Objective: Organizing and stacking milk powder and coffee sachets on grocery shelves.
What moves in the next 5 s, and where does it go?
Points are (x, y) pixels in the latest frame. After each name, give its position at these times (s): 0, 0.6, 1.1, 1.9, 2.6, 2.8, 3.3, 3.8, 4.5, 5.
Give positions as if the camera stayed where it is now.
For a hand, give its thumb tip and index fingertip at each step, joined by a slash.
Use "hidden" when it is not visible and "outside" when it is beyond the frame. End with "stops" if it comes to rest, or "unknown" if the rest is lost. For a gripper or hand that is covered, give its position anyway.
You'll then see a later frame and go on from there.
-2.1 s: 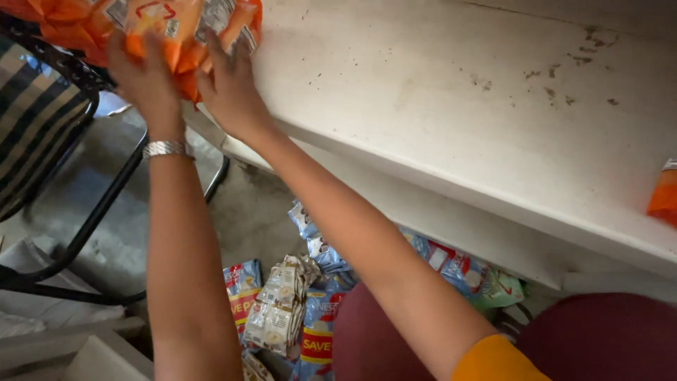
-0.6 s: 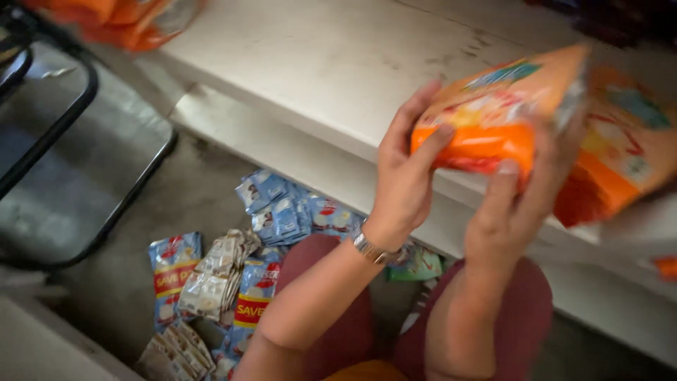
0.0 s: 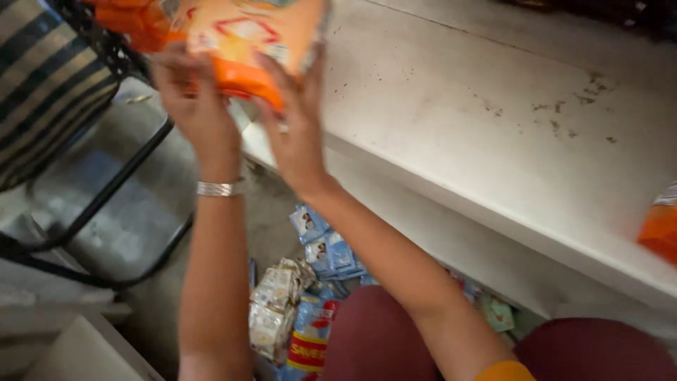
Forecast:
orange milk powder bag: (252, 42) (208, 26) (189, 36) stops
orange milk powder bag: (662, 228) (662, 228) (662, 228) outside (182, 36) (158, 15) (172, 18) stops
orange milk powder bag: hidden hidden hidden hidden (661, 234) (661, 234) (661, 234) outside (590, 239) (358, 106)
left hand: (207, 57)/(195, 69) outside (179, 60)/(167, 46) outside (158, 48)/(145, 26) (134, 12)/(126, 2) (132, 54)/(80, 38) outside/(623, 202) (550, 288)/(498, 217) (325, 124)/(310, 111)
right hand: (260, 100)/(269, 61) (186, 51)/outside (304, 128)/(321, 80) outside (216, 72)/(245, 7) (182, 32)/outside (259, 128)/(271, 68) outside (606, 294)/(609, 236) (375, 130)/(418, 99)

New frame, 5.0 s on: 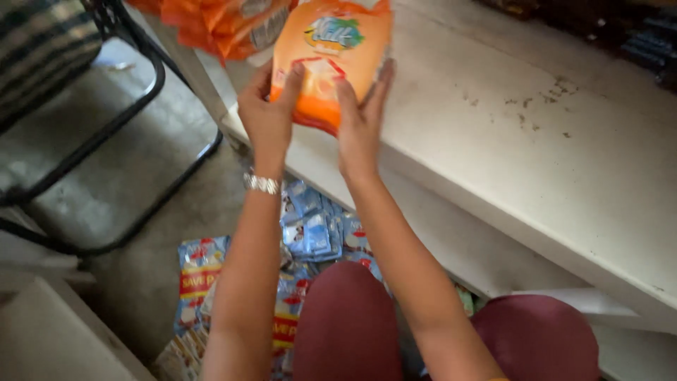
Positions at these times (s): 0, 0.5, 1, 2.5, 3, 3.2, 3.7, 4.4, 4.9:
orange milk powder bag: (330, 58) (298, 26) (315, 60) stops
orange milk powder bag: outside outside outside outside (522, 297) (415, 217) (301, 37) (294, 37) (285, 37)
left hand: (298, 70)/(286, 59) (258, 27)/(249, 24) (291, 47)/(286, 35) outside (498, 320)/(481, 252) (399, 258)/(371, 204) (275, 27)/(268, 21) (259, 19)/(257, 12) outside
right hand: (345, 83)/(388, 62) (294, 68)/(333, 44) (323, 141)/(329, 97) outside (522, 317)/(544, 284) (432, 237)/(447, 201) (323, 42)/(361, 16) (320, 46)/(350, 22) outside

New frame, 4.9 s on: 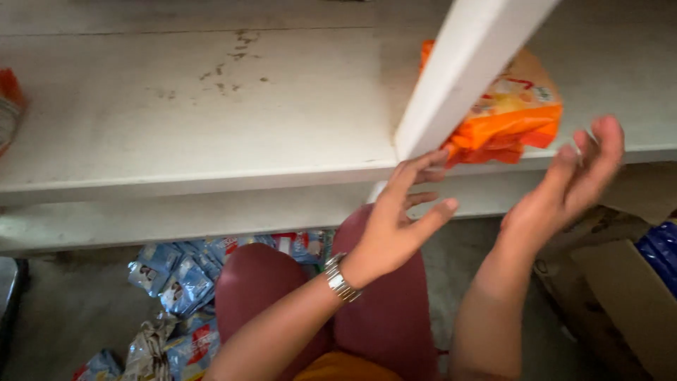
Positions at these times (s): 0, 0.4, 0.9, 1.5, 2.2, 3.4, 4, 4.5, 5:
orange milk powder bag: (502, 101) (512, 102) (523, 174) (322, 194) outside outside stops
orange milk powder bag: (487, 153) (487, 153) (487, 153) (487, 153) (487, 153) (487, 153) (487, 153) (480, 118) (428, 226)
left hand: (449, 205)/(439, 153) (509, 190)/(473, 127) (497, 231)/(453, 176) (293, 260)/(253, 214) outside outside (432, 230)/(431, 194) (437, 238)/(425, 197) (393, 287)/(365, 214)
right hand: (567, 151)/(600, 129) (549, 95)/(555, 64) (518, 224)/(568, 227) (356, 271)/(381, 225) outside (166, 214)/(147, 182) (528, 142)/(550, 116) (503, 142)/(567, 113) (402, 272)/(431, 278)

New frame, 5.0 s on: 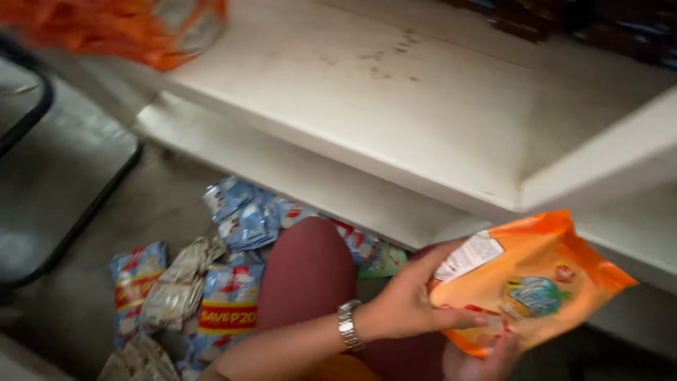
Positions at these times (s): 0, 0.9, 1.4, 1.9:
orange milk powder bag: (524, 286) outside outside hidden
left hand: (477, 323)/(469, 241) outside unknown
right hand: (468, 317)/(503, 338) (80, 20)/outside outside (127, 68)/(134, 57)

